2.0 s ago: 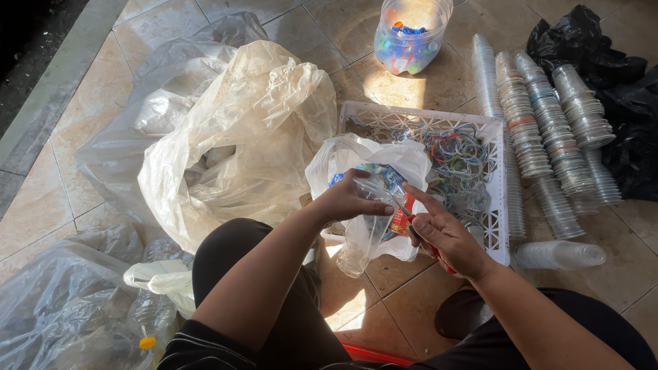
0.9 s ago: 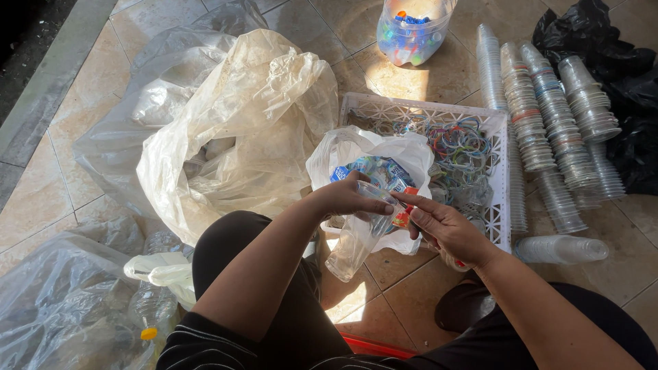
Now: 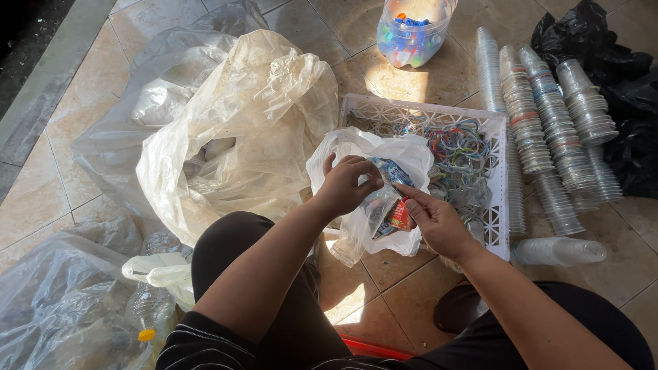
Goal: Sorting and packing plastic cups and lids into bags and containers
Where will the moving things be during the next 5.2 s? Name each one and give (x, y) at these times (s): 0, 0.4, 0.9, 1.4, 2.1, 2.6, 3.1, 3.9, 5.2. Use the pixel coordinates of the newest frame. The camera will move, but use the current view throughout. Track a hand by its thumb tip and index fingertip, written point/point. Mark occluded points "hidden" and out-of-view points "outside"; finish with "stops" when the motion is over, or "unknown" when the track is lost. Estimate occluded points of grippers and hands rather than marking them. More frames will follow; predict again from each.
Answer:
clear plastic cup: (361, 226) (359, 215) (361, 221) (362, 217) (362, 210) (359, 218) (365, 229) (363, 226) (362, 221)
red-handled cutter: (419, 213) (429, 237) (421, 224) (429, 215) (436, 223) (434, 224) (427, 226) (433, 229) (429, 235)
left hand: (382, 181)/(379, 180) (381, 189)/(380, 187) (382, 189)/(379, 186) (382, 184)/(378, 182) (361, 162)/(361, 169) (363, 168)/(361, 175) (381, 187)/(376, 184) (367, 175)/(365, 178) (384, 187)/(381, 186)
right hand: (409, 203)/(397, 186) (413, 204)/(396, 186) (405, 205)/(392, 186) (416, 191)/(404, 178) (423, 187)/(409, 169) (417, 193)/(399, 178) (407, 200)/(394, 185) stops

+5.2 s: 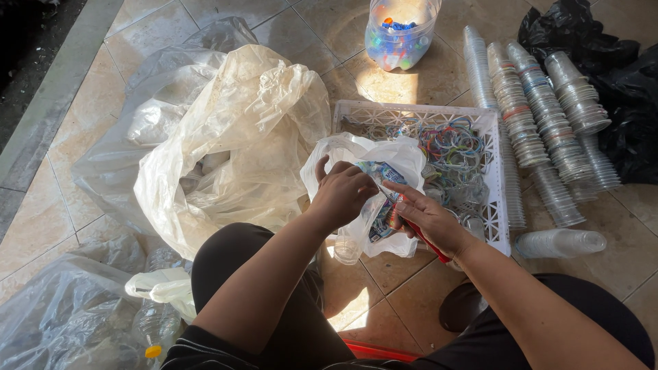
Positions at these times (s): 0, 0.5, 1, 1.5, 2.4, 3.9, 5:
clear plastic cup: (357, 226) (364, 228) (362, 224) (362, 227) (363, 212) (357, 219) (364, 215)
red-handled cutter: (425, 236) (421, 225) (426, 228) (424, 228) (432, 231) (435, 226) (429, 229)
left hand: (376, 191)/(374, 190) (377, 189)/(374, 189) (361, 173)/(363, 177) (368, 178)/(369, 181) (349, 167)/(354, 167) (371, 188)/(368, 187) (349, 162)/(352, 167)
right hand: (401, 205)/(387, 184) (399, 200)/(388, 184) (405, 201)/(392, 179) (404, 199)/(391, 184) (412, 192)/(400, 177) (414, 189)/(404, 178) (410, 188)/(395, 173)

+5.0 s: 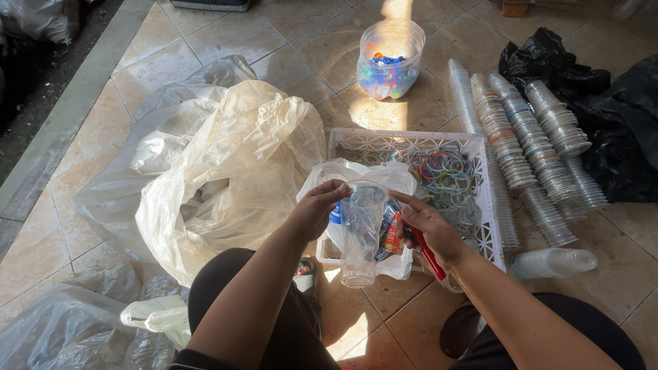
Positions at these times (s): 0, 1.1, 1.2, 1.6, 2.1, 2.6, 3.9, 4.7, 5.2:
clear plastic cup: (362, 234) (349, 240) (348, 239) (350, 242) (349, 242) (358, 241) (357, 245) (357, 247) (355, 242)
left hand: (347, 184)/(350, 188) (365, 208)/(366, 205) (367, 208)/(368, 206) (367, 208)/(369, 206) (368, 207)/(368, 206) (372, 210)/(372, 208) (357, 195)/(359, 200) (357, 199)/(358, 203) (369, 208)/(365, 208)
right hand: (406, 208)/(391, 194) (394, 224)/(382, 208) (394, 223)/(382, 208) (393, 224)/(380, 209) (395, 223)/(380, 209) (396, 216)/(385, 205) (395, 215)/(385, 200) (397, 216)/(385, 203) (391, 223)/(380, 206)

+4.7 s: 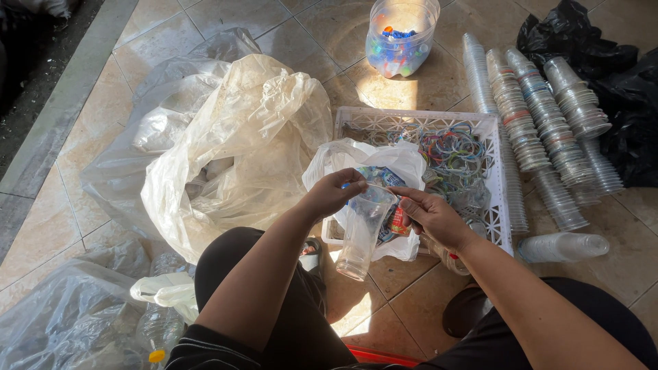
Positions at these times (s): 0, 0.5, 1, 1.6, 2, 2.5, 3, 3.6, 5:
clear plastic cup: (363, 232) (361, 227) (364, 226) (363, 232) (370, 218) (388, 184) (393, 178) (398, 176) (426, 172)
red-handled cutter: (430, 232) (428, 233) (430, 215) (431, 232) (441, 225) (448, 228) (459, 215) (470, 212) (548, 212)
left hand: (363, 183)/(365, 187) (375, 192)/(372, 192) (376, 187)/(373, 188) (366, 181)/(367, 187) (374, 184)/(372, 183) (386, 200)/(388, 196) (372, 195)/(350, 158) (370, 190)/(356, 170) (399, 192)/(375, 172)
right hand: (405, 200)/(392, 187) (398, 207)/(387, 190) (412, 193)/(405, 184) (406, 198)/(394, 185) (424, 187)/(415, 179) (428, 179)/(418, 180) (433, 186)/(435, 180) (438, 184)/(448, 182) (536, 170)/(541, 171)

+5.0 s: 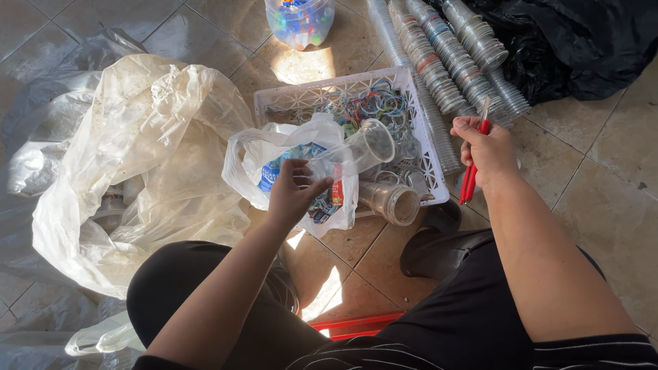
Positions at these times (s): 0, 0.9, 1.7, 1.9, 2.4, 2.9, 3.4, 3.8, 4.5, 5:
red-handled cutter: (475, 161) (450, 167) (451, 172) (452, 172) (453, 173) (447, 175) (430, 179) (423, 187) (436, 181) (444, 163)
clear plastic cup: (396, 203) (396, 203) (396, 203) (396, 203) (396, 203) (391, 213) (379, 210) (380, 207) (389, 181) (378, 159)
short stack of clear plastic cups: (385, 199) (385, 199) (376, 199) (377, 200) (392, 202) (384, 208) (376, 209) (378, 208) (374, 185) (374, 185)
left hand: (333, 178)/(306, 164) (422, 196)/(420, 173) (397, 195)/(395, 194) (396, 198)/(394, 197) (376, 195)/(374, 191) (384, 196)/(385, 190) (366, 195)/(367, 187) (366, 195)/(368, 185) (375, 159)/(368, 161) (361, 190)/(335, 137)
right hand: (455, 123)/(460, 124) (420, 143)/(421, 142) (421, 146)/(424, 145) (423, 145)/(425, 144) (422, 146)/(425, 146) (417, 149)/(419, 148) (402, 158)/(402, 157) (396, 174)/(397, 173) (408, 170)/(408, 166) (416, 138)/(418, 133)

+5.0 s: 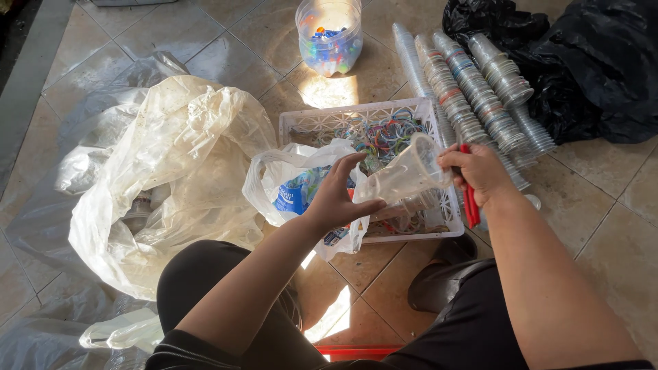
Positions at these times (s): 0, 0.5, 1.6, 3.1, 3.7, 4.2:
red-handled cutter: (468, 188) (393, 202) (387, 210) (381, 215) (452, 197) (457, 218)
clear plastic cup: (403, 177) (336, 183) (341, 216) (309, 216) (317, 195) (324, 192)
white plastic crate of cup rims: (369, 171) (369, 171) (369, 171) (369, 171) (365, 175) (372, 186)
left hand: (384, 204)/(364, 152) (341, 194)/(334, 193) (317, 176)/(318, 178) (311, 198)/(308, 195) (299, 167)/(296, 171) (311, 169)/(305, 171)
right hand: (442, 162)/(445, 157) (377, 151)/(369, 163) (366, 170)/(353, 162) (365, 194)/(372, 204) (437, 186)/(443, 190) (452, 199)/(458, 201)

